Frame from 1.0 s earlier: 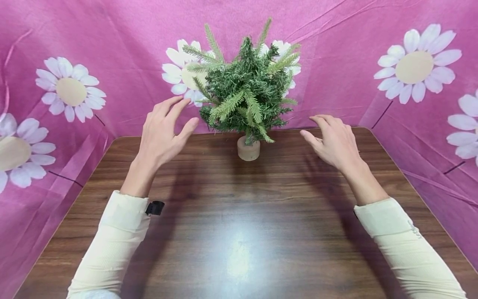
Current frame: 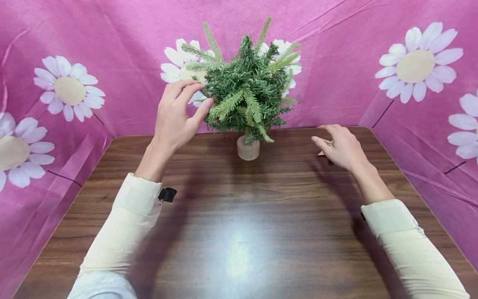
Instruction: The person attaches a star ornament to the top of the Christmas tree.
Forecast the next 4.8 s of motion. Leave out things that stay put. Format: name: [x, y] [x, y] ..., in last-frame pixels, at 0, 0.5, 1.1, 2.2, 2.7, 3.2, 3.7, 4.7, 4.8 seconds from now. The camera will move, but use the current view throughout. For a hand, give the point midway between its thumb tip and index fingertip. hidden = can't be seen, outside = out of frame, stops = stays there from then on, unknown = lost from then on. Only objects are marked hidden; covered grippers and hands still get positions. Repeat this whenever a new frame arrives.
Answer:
left hand: [212, 91] [219, 79] [224, 71] [239, 66] [243, 64] [250, 65] [250, 68] unknown
right hand: [322, 132] [327, 131] [339, 130] [345, 138] [350, 143] [352, 150] [353, 152] stops

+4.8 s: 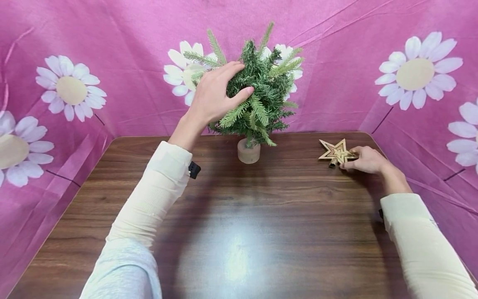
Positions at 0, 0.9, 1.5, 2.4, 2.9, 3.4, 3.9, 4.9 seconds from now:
gold star tree topper: [336, 153] [333, 138] [337, 131] [336, 116] [336, 113] [336, 109] [330, 101] [330, 90]
right hand: [354, 159] [350, 144] [354, 137] [351, 125] [350, 122] [349, 118] [344, 111] [344, 102]

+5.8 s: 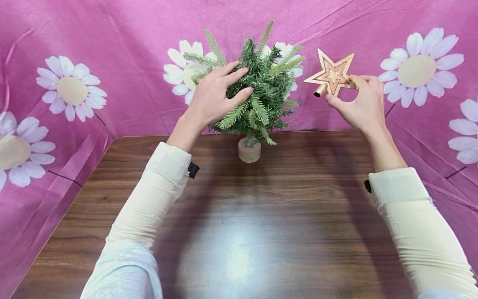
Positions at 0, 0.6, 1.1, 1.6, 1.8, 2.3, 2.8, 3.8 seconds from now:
gold star tree topper: [333, 75] [332, 67] [332, 60] [327, 58] [326, 56] [324, 50] [319, 44] [317, 18]
right hand: [345, 86] [344, 77] [345, 71] [341, 68] [340, 66] [336, 61] [332, 55] [325, 30]

